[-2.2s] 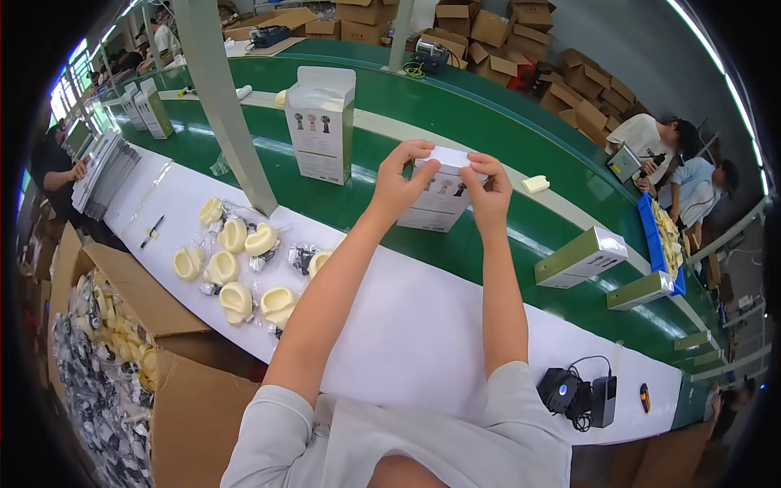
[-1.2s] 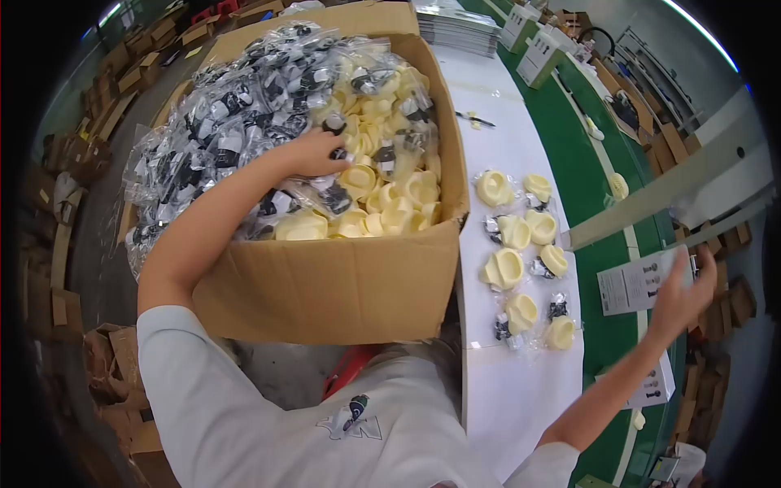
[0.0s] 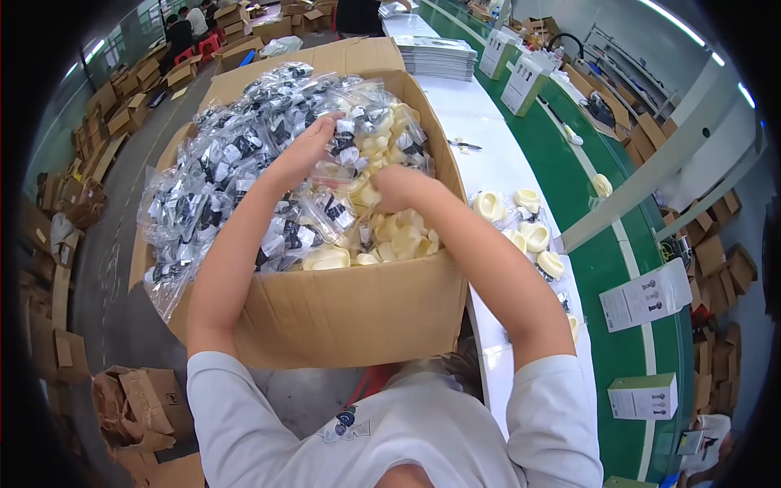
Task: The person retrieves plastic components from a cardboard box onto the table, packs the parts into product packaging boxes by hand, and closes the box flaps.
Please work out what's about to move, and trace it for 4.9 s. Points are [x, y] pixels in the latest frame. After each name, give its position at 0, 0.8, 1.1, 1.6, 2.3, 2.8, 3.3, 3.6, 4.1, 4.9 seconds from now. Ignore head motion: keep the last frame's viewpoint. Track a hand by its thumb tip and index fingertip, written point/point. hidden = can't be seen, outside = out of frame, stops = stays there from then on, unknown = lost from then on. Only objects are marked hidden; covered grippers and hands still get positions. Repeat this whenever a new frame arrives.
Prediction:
white and green product box: [643, 298] [643, 298] [643, 298] [656, 340] [656, 356] [658, 365] [657, 377] [655, 382] [656, 391] [659, 399]
cream plastic base: hidden [654, 294] [700, 321] [676, 316] [678, 352] hidden hidden hidden hidden hidden
left hand: [331, 120]/[343, 123] [679, 258]/[666, 263] [703, 277]/[699, 265] [679, 299]/[677, 300] [674, 323]/[679, 316] [672, 347]/[675, 338] [671, 362]/[676, 355] [665, 370]/[671, 362] [664, 382]/[673, 373] [687, 356]/[690, 351]
right hand: [384, 213]/[386, 196] [660, 289]/[674, 264] [703, 319]/[713, 303] [675, 319]/[681, 305] [674, 353]/[686, 349] [682, 372]/[685, 374] [672, 375]/[675, 379] [667, 383]/[671, 387] [672, 394]/[671, 399] [671, 384]/[677, 380]

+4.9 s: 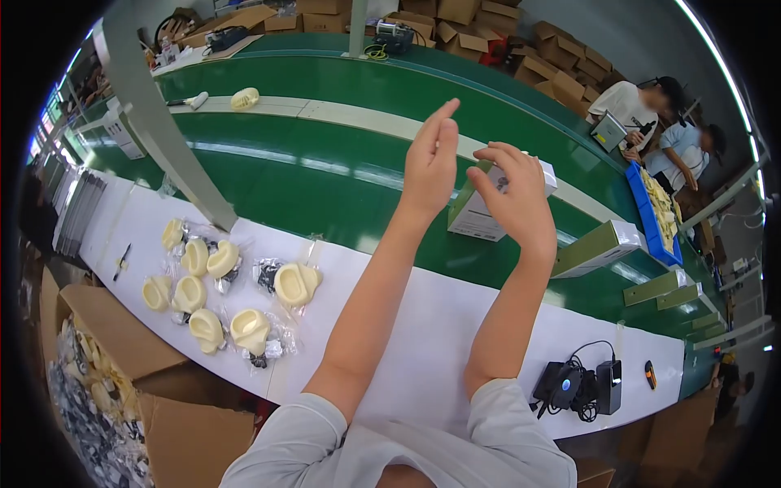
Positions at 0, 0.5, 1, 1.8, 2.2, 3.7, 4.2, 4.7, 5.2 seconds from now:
white and green product box: [491, 204] [630, 335] stops
cream plastic base: hidden hidden hidden hidden hidden hidden hidden [133, 394] [67, 368]
left hand: [452, 125]/[457, 110] [474, 155]/[477, 125] [99, 412]/[94, 408] [79, 405]/[85, 405] [114, 361]/[110, 365] [124, 397]/[117, 392] [133, 405]/[116, 375] [133, 392]/[117, 384] [75, 379]/[72, 380]
right hand: [481, 173]/[486, 156] [473, 164]/[474, 154] [440, 221]/[433, 212] [451, 223]/[464, 237] [487, 213]/[488, 233] [406, 211]/[389, 205] [404, 200]/[390, 196] [415, 137]/[405, 138] [311, 214]/[317, 208]

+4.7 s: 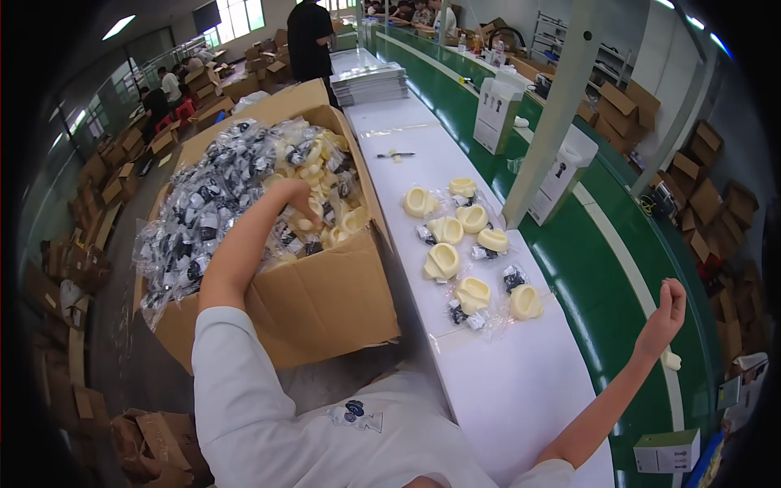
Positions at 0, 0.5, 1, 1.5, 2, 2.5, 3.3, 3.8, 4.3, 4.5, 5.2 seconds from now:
white and green product box: [560, 177] [560, 177] [560, 177] [560, 177] [560, 177] [560, 177] [560, 177] [560, 177] [611, 266] [610, 269] [625, 287]
cream plastic base: [307, 220] [388, 146] [606, 272] [616, 288] [614, 280] [621, 278] [636, 281] [632, 269] [643, 240] [645, 250] [641, 265]
bagged black cable: hidden hidden hidden [550, 273] [616, 250] [630, 257] [648, 260] hidden hidden hidden hidden
left hand: [312, 219]/[302, 200] [385, 157]/[372, 152] [605, 289]/[591, 279] [587, 218]/[576, 210] [616, 202]/[614, 206] [628, 251]/[623, 256] [646, 285]/[633, 272] [638, 236]/[630, 241] [632, 228]/[628, 223] [630, 234]/[630, 231] [643, 244]/[638, 243]
right hand: [669, 285]/[664, 282] [613, 275]/[615, 276] [614, 297]/[622, 280] [627, 282]/[630, 266] [624, 279]/[631, 260] [626, 280]/[638, 261] [647, 283]/[659, 274] [634, 273]/[648, 258] [643, 239]/[646, 224] [643, 253]/[644, 238] [635, 287]/[644, 271]

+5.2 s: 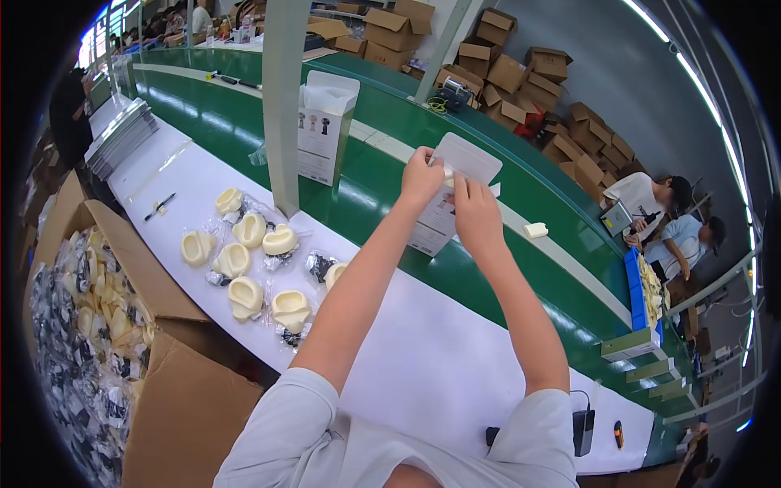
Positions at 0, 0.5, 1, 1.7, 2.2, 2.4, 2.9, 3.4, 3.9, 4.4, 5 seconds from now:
white and green product box: [442, 207] [463, 205] [480, 225] [495, 245] [496, 251] [488, 256] [603, 298] stops
cream plastic base: [449, 179] [474, 190] hidden hidden hidden hidden hidden hidden hidden hidden hidden
cream plastic base: hidden hidden hidden hidden hidden hidden hidden hidden hidden [104, 317] [291, 315]
bagged black cable: hidden hidden hidden hidden hidden hidden hidden hidden hidden [96, 343] [260, 353]
left hand: [442, 157]/[437, 157] [456, 166]/[450, 161] [471, 181]/[466, 173] [483, 206]/[482, 200] [492, 223]/[491, 216] [479, 221]/[486, 212] [116, 356]/[109, 348] [112, 292]/[103, 299] [119, 319]/[115, 320] [97, 315]/[91, 320] [264, 313]/[263, 322]
right hand: [454, 204]/[456, 184] [470, 199]/[500, 186] [499, 206]/[520, 197] [510, 223]/[517, 218] [515, 241]/[521, 239] [529, 239]/[533, 240] [437, 176]/[441, 182] [370, 207]/[376, 213] [380, 207]/[387, 214] [392, 212]/[399, 218] [303, 313]/[292, 285]

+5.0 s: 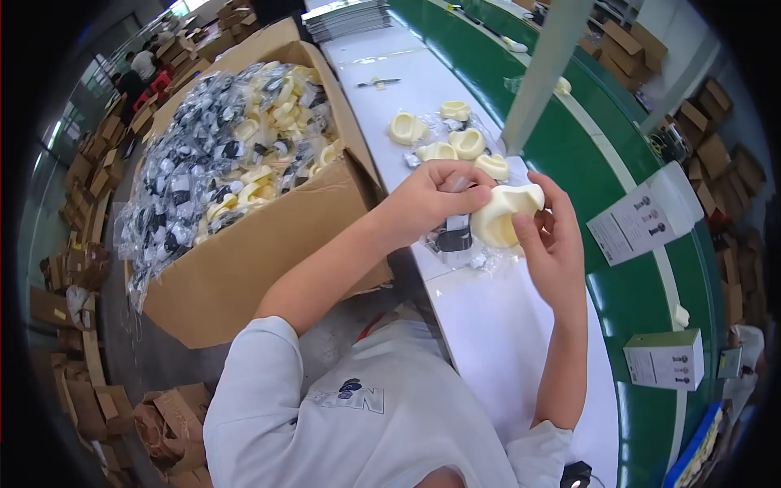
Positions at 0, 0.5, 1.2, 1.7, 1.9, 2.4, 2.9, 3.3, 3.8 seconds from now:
white and green product box: [641, 218] [641, 218] [631, 257] [638, 268] [637, 271] [636, 288] [640, 302] [641, 312] [646, 322]
cream plastic base: [505, 215] [605, 244] [687, 230] [694, 256] [696, 266] hidden hidden hidden hidden
left hand: [487, 194]/[478, 202] [605, 179]/[611, 209] [689, 195]/[687, 209] [680, 218]/[685, 218] [681, 235]/[688, 224] [685, 267]/[688, 252] [687, 288]/[690, 273] [688, 297]/[688, 283] [682, 317]/[691, 302]
right hand: [519, 219]/[522, 189] [626, 247]/[611, 232] [696, 228]/[697, 214] [662, 263]/[674, 241] [685, 269]/[712, 263] [694, 298]/[703, 299] [694, 308]/[700, 308] [694, 315]/[696, 318] [705, 336]/[698, 333]

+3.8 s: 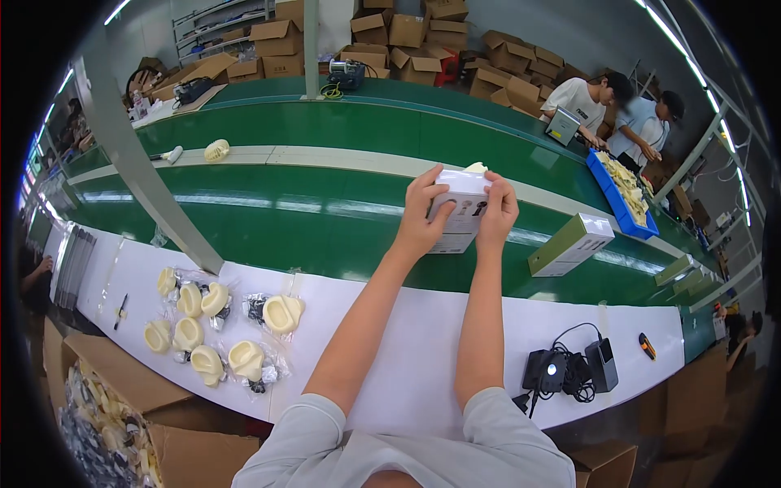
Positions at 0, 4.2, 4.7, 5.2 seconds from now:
white and green product box: [456, 212] [578, 228] stops

